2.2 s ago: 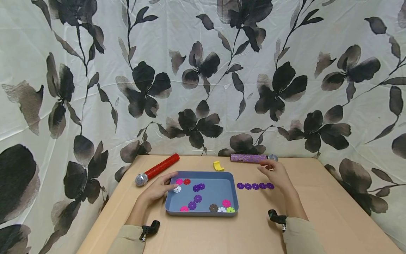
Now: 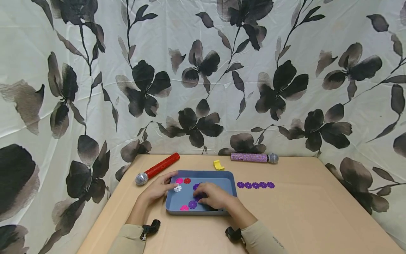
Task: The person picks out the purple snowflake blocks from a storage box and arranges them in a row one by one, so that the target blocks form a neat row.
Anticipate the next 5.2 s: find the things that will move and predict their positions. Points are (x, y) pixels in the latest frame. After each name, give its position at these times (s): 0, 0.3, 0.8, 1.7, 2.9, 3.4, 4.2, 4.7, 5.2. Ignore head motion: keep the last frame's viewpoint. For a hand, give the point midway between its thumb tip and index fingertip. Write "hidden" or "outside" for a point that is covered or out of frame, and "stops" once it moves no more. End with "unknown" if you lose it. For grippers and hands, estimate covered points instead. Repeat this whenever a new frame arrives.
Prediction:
purple snowflake block: (199, 198) (201, 197) (205, 193) (219, 180) (250, 169) (264, 169) (278, 180) (279, 184) (278, 187)
right hand: (194, 200) (197, 200) (200, 198) (215, 182) (249, 170) (264, 170) (278, 181) (279, 186) (279, 185)

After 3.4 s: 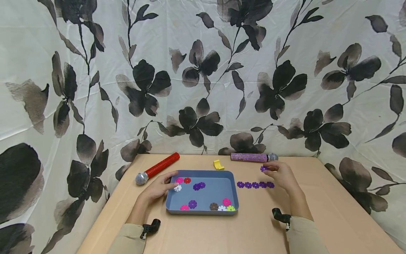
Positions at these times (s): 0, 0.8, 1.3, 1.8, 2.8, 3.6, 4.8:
purple snowflake block: (264, 169) (278, 179) (278, 183) (278, 187) hidden (276, 187) (276, 187)
right hand: (264, 169) (278, 180) (279, 185) (279, 185) (244, 171) (214, 178) (186, 194)

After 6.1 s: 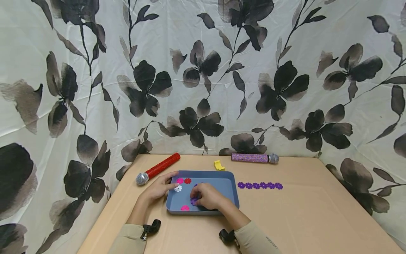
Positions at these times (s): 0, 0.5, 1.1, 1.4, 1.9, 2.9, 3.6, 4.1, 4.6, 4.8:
purple snowflake block: (195, 202) (198, 198) (210, 181) (221, 174) (242, 167) (275, 169) (287, 182) (288, 186) stops
right hand: (191, 203) (193, 199) (207, 183) (218, 174) (241, 167) (276, 168) (287, 183) (288, 188) stops

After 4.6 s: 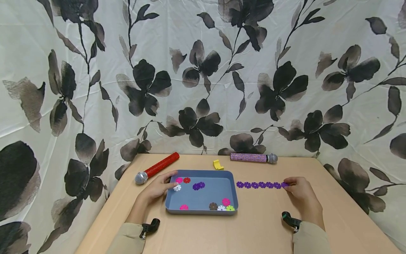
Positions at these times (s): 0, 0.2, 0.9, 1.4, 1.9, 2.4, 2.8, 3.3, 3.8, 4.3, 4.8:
right hand: (286, 186) (286, 185) (266, 158) (247, 159) (222, 169) (208, 176) (201, 180) (195, 184) (191, 186) (192, 190) (192, 193)

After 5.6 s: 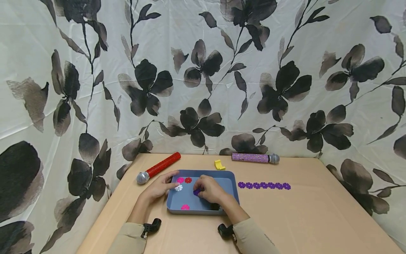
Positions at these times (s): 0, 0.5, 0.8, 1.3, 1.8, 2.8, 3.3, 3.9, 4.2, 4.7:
purple snowflake block: (197, 192) (199, 187) (206, 182) (227, 178) (242, 173) (271, 171) (284, 172) (293, 178) (296, 183) (295, 185)
right hand: (194, 194) (197, 189) (204, 184) (226, 180) (242, 175) (272, 172) (284, 173) (294, 180) (296, 184) (296, 187)

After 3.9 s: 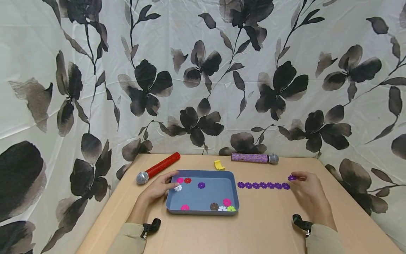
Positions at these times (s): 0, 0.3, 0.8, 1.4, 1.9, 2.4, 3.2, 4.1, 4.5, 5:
purple snowflake block: (292, 178) (295, 183) (294, 185) stops
purple snowflake block: (202, 185) (202, 185) (202, 185) (202, 185) (202, 185) (202, 185) (202, 185) (201, 188) (194, 190) (186, 188)
right hand: (293, 179) (295, 184) (295, 187) (291, 174) (272, 164) (240, 170) (209, 181) (200, 191) (201, 191) (186, 191)

